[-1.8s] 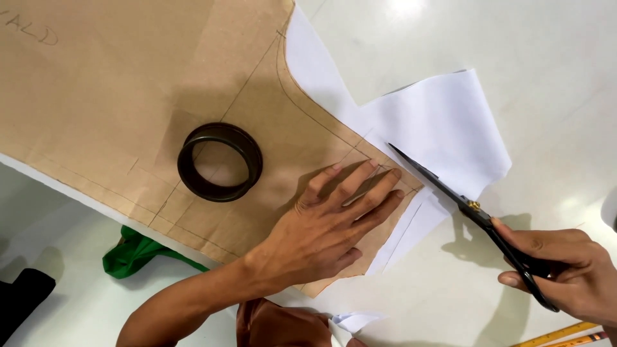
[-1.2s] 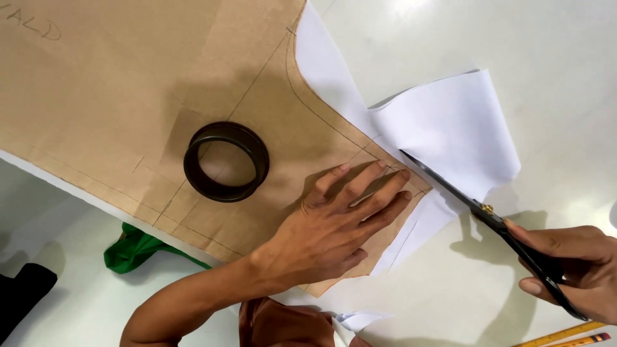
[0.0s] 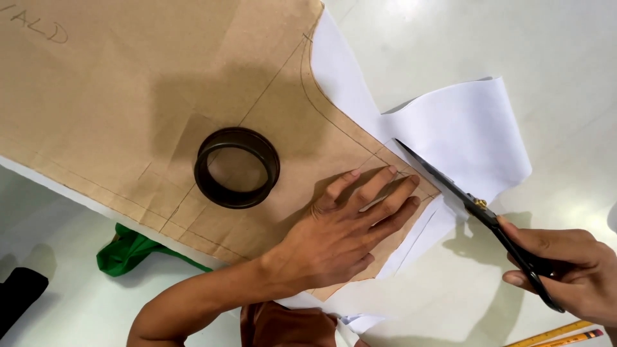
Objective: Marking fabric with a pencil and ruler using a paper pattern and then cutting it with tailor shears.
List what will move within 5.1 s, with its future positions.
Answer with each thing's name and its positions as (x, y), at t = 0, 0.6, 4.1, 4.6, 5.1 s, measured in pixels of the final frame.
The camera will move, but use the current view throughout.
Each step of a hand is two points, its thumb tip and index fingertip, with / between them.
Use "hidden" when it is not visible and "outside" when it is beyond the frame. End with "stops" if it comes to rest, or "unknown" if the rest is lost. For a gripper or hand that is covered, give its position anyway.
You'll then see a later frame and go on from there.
black tailor shears: (479, 207) (474, 205) outside outside outside
brown paper pattern: (145, 101) (148, 103) (63, 101) (80, 115) outside
left hand: (366, 252)/(413, 200) (366, 251)/(412, 200) (366, 270)/(360, 272) (362, 263)/(353, 265) (181, 232)/(188, 218)
right hand: (507, 278)/(499, 216) (501, 275)/(496, 213) outside unknown

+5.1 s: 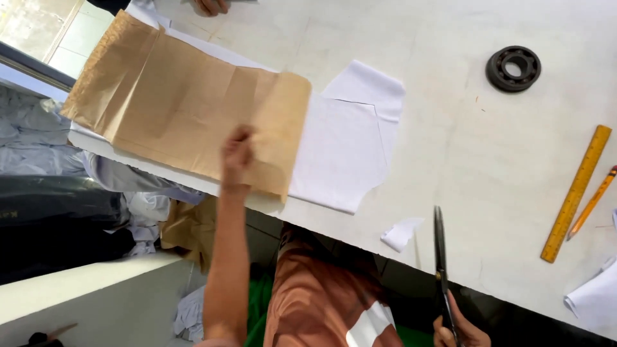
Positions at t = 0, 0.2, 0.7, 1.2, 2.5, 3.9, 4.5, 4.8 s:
black tailor shears: (442, 277) (397, 265) (297, 275) (277, 262) (279, 244) (284, 225) (288, 218) (291, 209)
brown paper pattern: (188, 111) (187, 111) (177, 99) (184, 102) (189, 103) (190, 101) (195, 100) (196, 99)
left hand: (252, 140)/(253, 130) (197, 143)/(195, 146) (278, 203)/(273, 190) (260, 199)/(265, 186) (257, 194)/(260, 187) (257, 194)/(262, 184) stops
right hand: (439, 329)/(449, 293) (397, 314)/(408, 279) (277, 317)/(302, 294) (250, 293)/(278, 277) (249, 275)/(278, 261) (259, 256)/(284, 239) (261, 248)/(288, 231) (263, 238)/(289, 224)

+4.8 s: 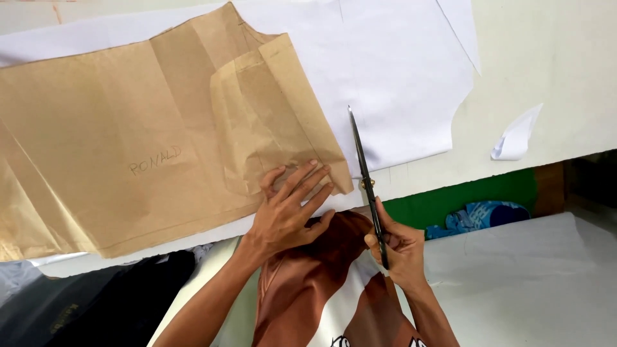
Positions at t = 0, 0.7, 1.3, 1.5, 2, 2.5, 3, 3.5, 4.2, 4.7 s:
black tailor shears: (367, 183) (364, 170) (359, 152) (361, 149) (358, 135) (355, 119) (352, 104) (352, 96) (348, 82) (369, 18)
brown paper pattern: (159, 145) (160, 148) (161, 150) (161, 150) (163, 153) (164, 156) (168, 153) (171, 152) (166, 147) (154, 144)
left hand: (334, 204)/(331, 189) (329, 205)/(333, 186) (329, 206)/(335, 186) (328, 205)/(334, 186) (327, 204)/(333, 188) (328, 204)/(333, 186) (326, 203)/(331, 186) (327, 204)/(332, 187) (326, 212)/(331, 194) (355, 206)/(356, 196)
right hand: (365, 237)/(376, 200) (360, 225)/(372, 190) (356, 210)/(367, 175) (360, 204)/(371, 170) (356, 195)/(368, 158) (356, 177)/(366, 142) (356, 162)/(364, 129) (353, 155)/(363, 121) (357, 133)/(357, 98) (384, 65)/(375, 28)

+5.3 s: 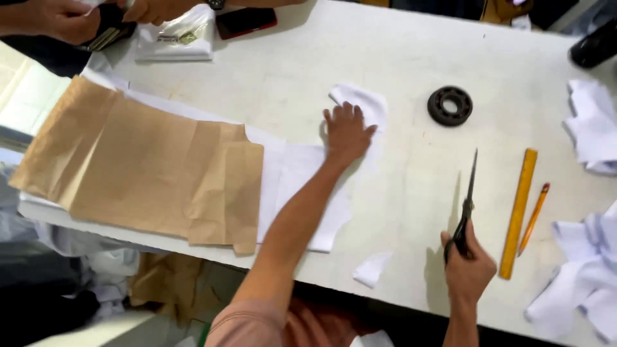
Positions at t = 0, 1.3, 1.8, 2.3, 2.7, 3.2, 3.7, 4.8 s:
black tailor shears: (467, 209) (465, 219) (465, 219) (488, 229) (505, 219) (484, 229) stops
brown paper pattern: (145, 169) (145, 169) (145, 169) (145, 169) (145, 169) (145, 169) (164, 173) (150, 176)
shaped white fabric panel: (308, 193) (358, 149) (361, 160) (387, 174) (414, 177) (400, 175) (399, 167) (394, 156)
small white fabric scrap: (371, 269) (373, 270) (378, 282) (448, 307) stops
left hand: (374, 127)/(356, 109) (330, 168)/(327, 153) (348, 124)/(335, 112) (374, 188)/(359, 163) (400, 194)/(384, 177) (173, 236)/(168, 232) (232, 208)/(230, 205) (197, 210)/(198, 198)
right hand: (445, 235)/(471, 221) (384, 272)/(393, 256) (379, 271)/(390, 261) (473, 248)/(484, 232) (487, 228)/(505, 216) (414, 214)/(426, 192) (393, 198)/(401, 189) (223, 217)/(226, 176)

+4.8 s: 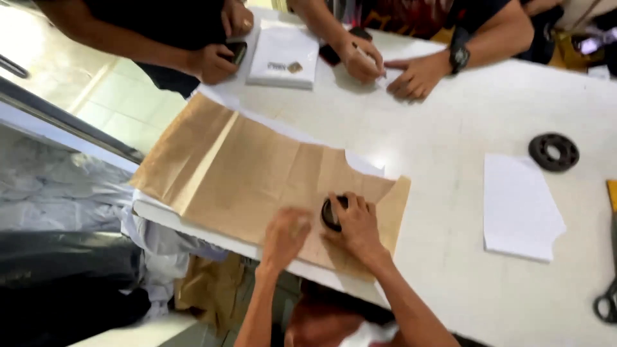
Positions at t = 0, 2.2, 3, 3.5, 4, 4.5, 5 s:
brown paper pattern: (270, 188) hidden (367, 201) (368, 202) (384, 216) (356, 205) (345, 211)
small dark ring weight: (336, 212) (444, 155) stops
left hand: (309, 225)/(311, 214) (219, 155)/(205, 151) (317, 173)/(308, 167) (297, 174)/(297, 170) (311, 197)/(310, 191) (322, 189)/(321, 202) (324, 210)/(323, 201)

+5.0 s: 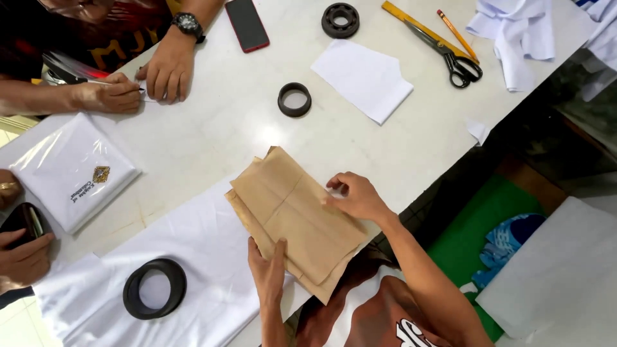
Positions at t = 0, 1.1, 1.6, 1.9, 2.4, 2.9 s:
brown paper pattern: (294, 222) (426, 102) outside hidden hidden hidden
left hand: (281, 239)/(271, 233) (422, 116)/(416, 114) (412, 148)/(409, 145) (361, 199)/(354, 195) (165, 338)/(144, 344) (157, 312)/(139, 313)
right hand: (322, 203)/(329, 194) (446, 106)/(437, 87) outside unknown

